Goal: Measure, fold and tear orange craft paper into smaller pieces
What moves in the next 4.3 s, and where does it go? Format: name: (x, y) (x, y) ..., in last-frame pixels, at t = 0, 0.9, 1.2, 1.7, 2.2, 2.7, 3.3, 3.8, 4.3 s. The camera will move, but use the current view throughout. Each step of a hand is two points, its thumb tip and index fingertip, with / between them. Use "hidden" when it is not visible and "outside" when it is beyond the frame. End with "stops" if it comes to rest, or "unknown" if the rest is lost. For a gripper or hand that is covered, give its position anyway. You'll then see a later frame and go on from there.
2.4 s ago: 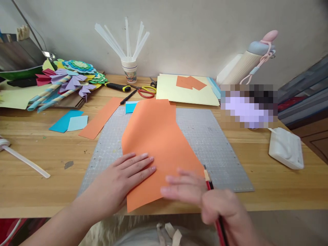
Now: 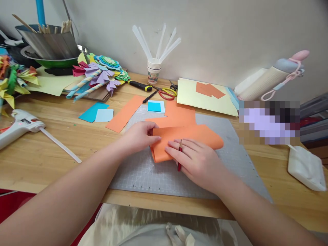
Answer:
large orange paper sheet: (182, 139) (179, 145) (179, 146) (178, 147) (178, 147) (178, 146) (177, 147) (177, 146) (176, 144)
red and black pencil: (180, 156) (176, 189) stops
left hand: (160, 137)/(157, 136) (154, 142)/(151, 141) (154, 140)/(152, 139) (154, 139)/(152, 139) (154, 138)/(151, 138) (154, 138)/(150, 137) (152, 137)/(151, 134) (149, 146)/(153, 150) (152, 165)/(157, 153)
right hand: (182, 156)/(168, 150) (175, 186)/(163, 188) (176, 189)/(163, 190) (176, 190)/(164, 193) (176, 189)/(164, 192) (176, 189)/(164, 192) (176, 190)/(164, 193) stops

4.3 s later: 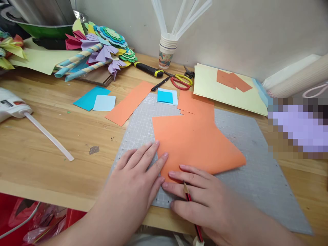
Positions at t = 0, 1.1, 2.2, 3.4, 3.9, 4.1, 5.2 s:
large orange paper sheet: (194, 147) (194, 147) (195, 149) (193, 151) (200, 149) (199, 145) (193, 156)
red and black pencil: (193, 210) (192, 211) (191, 214) (245, 193) (255, 146) (241, 134) (248, 132)
left hand: (161, 173)/(167, 156) (160, 173)/(166, 155) (160, 166)/(166, 156) (166, 172)/(165, 154) (190, 182)/(194, 168) (207, 200)/(216, 172) (176, 210)/(188, 173)
right hand: (188, 209)/(175, 209) (188, 210)/(176, 210) (193, 214)/(181, 220) (253, 195)/(241, 190) (267, 147)/(250, 142) (255, 134)/(237, 127) (222, 210)/(204, 191)

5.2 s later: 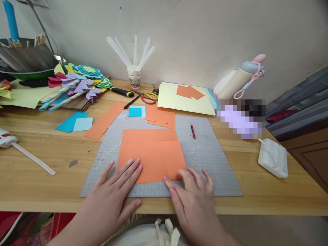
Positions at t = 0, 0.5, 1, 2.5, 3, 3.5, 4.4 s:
large orange paper sheet: (151, 156) (151, 155) (150, 157) (151, 157) (159, 124) (120, 140) (153, 177)
left hand: (140, 198)/(145, 168) (149, 193)/(145, 169) (182, 202)/(181, 181) (146, 158)/(142, 140) (141, 125)/(137, 117) (125, 166)/(123, 152) (107, 183)/(122, 172)
right hand: (169, 190)/(160, 180) (199, 190)/(184, 180) (198, 189)/(184, 178) (191, 193)/(195, 178) (197, 193)/(202, 176) (163, 177)/(149, 157) (191, 198)/(177, 184)

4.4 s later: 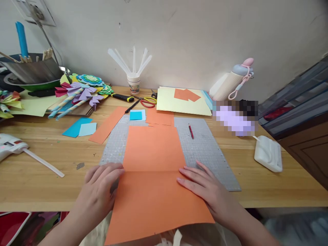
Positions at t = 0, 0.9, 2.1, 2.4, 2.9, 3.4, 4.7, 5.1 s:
large orange paper sheet: (155, 174) (155, 149) (156, 150) (156, 150) (155, 149) (156, 150) (155, 147) (155, 147)
left hand: (113, 181)/(127, 171) (137, 167)/(142, 154) (149, 177)/(154, 164) (150, 176)/(155, 164) (178, 188)/(177, 170) (149, 187)/(148, 175) (169, 166)/(171, 149) (180, 168)/(181, 149)
right hand: (191, 193)/(177, 181) (184, 161)/(190, 170) (154, 194)/(153, 174) (178, 185)/(170, 174) (197, 183)/(188, 172) (198, 184)/(188, 172) (192, 149)/(182, 139) (181, 130)/(177, 116)

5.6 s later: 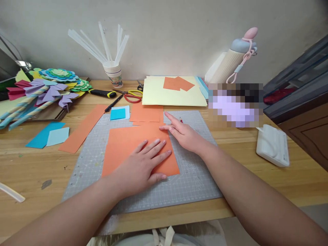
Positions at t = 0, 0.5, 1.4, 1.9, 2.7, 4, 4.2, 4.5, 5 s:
large orange paper sheet: (139, 152) (140, 151) (138, 153) (139, 154) (139, 155) (135, 157) (134, 156) (133, 157) (137, 156)
right hand: (170, 127)/(165, 112) (170, 128)/(164, 112) (164, 134)/(159, 124) (164, 133)/(159, 124) (164, 135)/(159, 127) (125, 202)/(119, 192) (123, 202)/(118, 193) (137, 199)/(130, 193) (183, 186)/(173, 182)

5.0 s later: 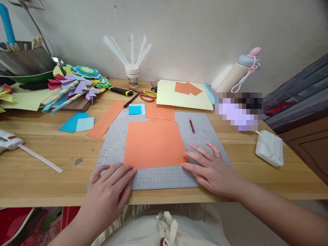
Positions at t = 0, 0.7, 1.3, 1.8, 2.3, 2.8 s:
left hand: (128, 180)/(136, 171) (146, 174)/(159, 170) (97, 181)/(126, 173) (114, 164)/(124, 163) (176, 157)/(178, 142) (180, 159)/(181, 143)
right hand: (193, 171)/(184, 168) (183, 178)/(176, 166) (184, 179)/(176, 167) (183, 179)/(176, 165) (183, 125)/(178, 106) (186, 128)/(179, 108)

